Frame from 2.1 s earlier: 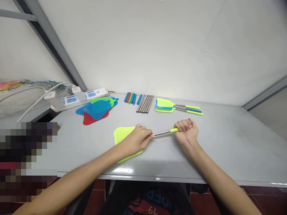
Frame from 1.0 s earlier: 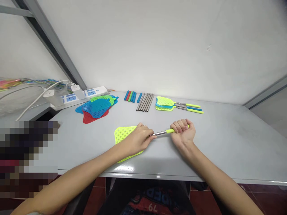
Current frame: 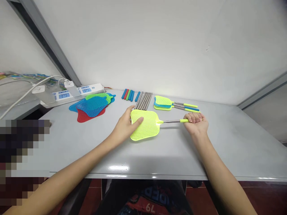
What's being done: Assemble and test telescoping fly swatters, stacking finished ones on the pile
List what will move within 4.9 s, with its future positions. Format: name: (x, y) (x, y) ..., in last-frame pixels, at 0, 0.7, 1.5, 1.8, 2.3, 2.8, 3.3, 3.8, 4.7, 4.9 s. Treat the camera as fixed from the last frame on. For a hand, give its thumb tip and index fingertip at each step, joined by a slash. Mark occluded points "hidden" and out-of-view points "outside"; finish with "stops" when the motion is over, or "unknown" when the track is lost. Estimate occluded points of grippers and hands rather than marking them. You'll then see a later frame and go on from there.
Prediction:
neon yellow fly swatter: (161, 122) (159, 125) (159, 125) (158, 123) (160, 120) (160, 121) (163, 119) (168, 117) (172, 96) (175, 99)
left hand: (144, 118)/(139, 108) (147, 122)/(148, 120) (147, 122)/(149, 119) (145, 120)/(147, 117) (144, 118)/(145, 112) (145, 119)/(149, 114) (145, 119)/(150, 116) (147, 123)/(153, 119) (155, 98)/(156, 98) (160, 98)/(160, 98)
right hand: (199, 114)/(201, 121) (198, 115)/(198, 124) (194, 116)/(195, 122) (191, 113)/(191, 118) (171, 114)/(168, 118) (163, 119)/(159, 124) (165, 118)/(163, 122) (167, 115)/(163, 116) stops

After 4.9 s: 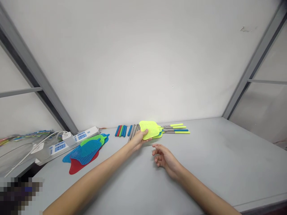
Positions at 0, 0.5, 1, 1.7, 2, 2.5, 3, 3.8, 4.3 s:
telescoping metal rod: (132, 132) (132, 132) (132, 132) (132, 132) (132, 132) (132, 132) (133, 135) (150, 151) (156, 148)
left hand: (150, 129)/(151, 128) (151, 128)/(150, 127) (150, 130)/(148, 128) (144, 136)/(142, 136) (129, 145)/(130, 142) (129, 146)/(131, 144) (129, 140)/(128, 142) (142, 160)/(142, 171) (125, 147)/(127, 148)
right hand: (157, 146)/(154, 146) (156, 148)/(153, 149) (156, 148)/(152, 150) (156, 150)/(152, 151) (156, 158)/(152, 149) (154, 156)/(151, 149) (155, 159)/(150, 149) (150, 151)/(145, 152) (156, 146)/(152, 149)

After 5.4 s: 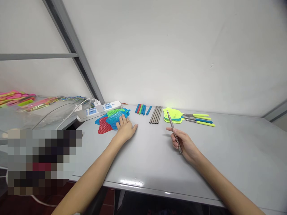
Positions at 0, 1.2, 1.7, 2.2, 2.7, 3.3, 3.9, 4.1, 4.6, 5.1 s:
blue swatter head: (117, 119) (147, 136) (145, 146) (145, 151) (145, 153) (145, 154) (145, 157) stops
left hand: (137, 124)/(127, 119) (146, 120)/(144, 122) (146, 123)/(144, 127) (149, 127)/(148, 128) (151, 130)/(153, 130) (151, 131)/(154, 134) (152, 132)/(155, 135) (152, 132)/(155, 135) (152, 135)/(154, 138) (151, 135)/(153, 138)
right hand: (176, 130)/(168, 128) (176, 129)/(169, 129) (176, 129)/(170, 126) (177, 129)/(172, 124) (179, 128)/(174, 124) (182, 127)/(174, 127) (181, 127)/(175, 127) (182, 126)/(175, 127) (180, 127)/(174, 128) (176, 129)/(170, 131)

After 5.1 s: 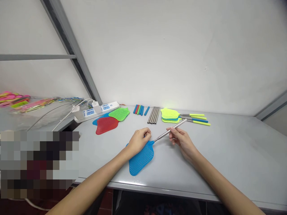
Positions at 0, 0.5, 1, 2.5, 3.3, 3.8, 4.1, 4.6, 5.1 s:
telescoping metal rod: (171, 130) (176, 129) (186, 125) (190, 133) (191, 131) (195, 133) stops
blue swatter head: (141, 157) (148, 154) (154, 131) (153, 137) stops
left hand: (149, 135)/(151, 138) (148, 131)/(151, 134) (150, 126)/(154, 126) (157, 135)/(156, 128) stops
right hand: (172, 129)/(167, 130) (179, 126)/(175, 128) (191, 122)/(187, 123) (177, 131)/(182, 142) (178, 126)/(177, 138) (170, 132)/(171, 141) (171, 131)/(171, 141) (176, 127)/(172, 139) (175, 128)/(175, 141)

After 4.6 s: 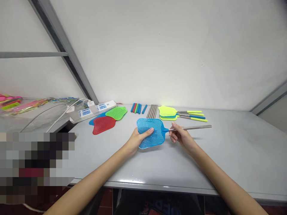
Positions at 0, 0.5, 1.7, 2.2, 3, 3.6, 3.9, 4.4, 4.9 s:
telescoping metal rod: (191, 128) (191, 129) (190, 131) (191, 131) (190, 131) (190, 129) (189, 124) (187, 123) (188, 122)
blue swatter head: (151, 133) (152, 134) (151, 135) (150, 136) (151, 135) (154, 134) (156, 146) (159, 150) (160, 150)
left hand: (154, 129)/(156, 125) (155, 131)/(156, 126) (154, 131)/(156, 128) (154, 131)/(157, 130) (155, 133)/(155, 129) (144, 121)/(155, 124) (145, 122)/(151, 129) (143, 119)/(144, 114) (146, 116)/(147, 113)
right hand: (173, 124)/(170, 136) (173, 125)/(173, 138) (170, 127)/(172, 142) (170, 127)/(172, 144) (170, 128)/(175, 143) (173, 125)/(170, 132) (172, 127)/(169, 132) (173, 126)/(174, 133) (174, 124)/(175, 131)

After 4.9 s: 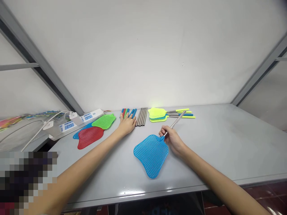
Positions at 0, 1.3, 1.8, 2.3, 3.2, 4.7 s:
telescoping metal rod: (175, 122) (166, 124) (168, 124) (169, 122) (169, 122) (168, 126)
blue swatter head: (152, 155) (174, 165) (212, 154) (203, 151) (212, 120) (194, 112)
blue handle grip: (134, 113) (126, 117) (143, 128) (141, 127) (142, 132) (151, 135)
left hand: (136, 121)/(137, 118) (123, 120)/(123, 117) (137, 126)/(137, 129) (142, 131)/(144, 126) (142, 129)/(146, 135) (149, 135)/(151, 143)
right hand: (163, 127)/(165, 133) (166, 124)/(163, 116) (172, 123)/(163, 118) (173, 123)/(166, 117) (172, 120)/(165, 121) (161, 126)/(156, 130)

